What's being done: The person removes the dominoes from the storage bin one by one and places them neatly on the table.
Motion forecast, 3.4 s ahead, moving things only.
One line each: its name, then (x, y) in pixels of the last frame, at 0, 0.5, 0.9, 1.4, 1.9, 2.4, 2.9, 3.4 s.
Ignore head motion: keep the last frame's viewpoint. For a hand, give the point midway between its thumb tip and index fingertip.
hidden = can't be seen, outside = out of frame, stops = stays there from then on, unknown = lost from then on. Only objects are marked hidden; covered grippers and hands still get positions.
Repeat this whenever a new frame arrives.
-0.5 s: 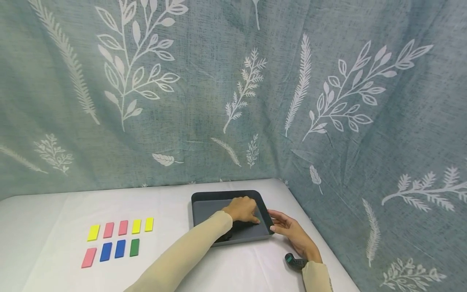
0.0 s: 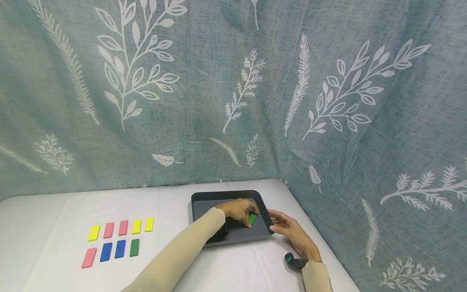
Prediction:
green domino: (252, 219) (251, 219) (248, 211) (233, 209) (213, 215) (192, 222) (171, 234) (159, 241)
left hand: (259, 217) (257, 217) (254, 210) (239, 209) (221, 214) (200, 221) (181, 232) (167, 239)

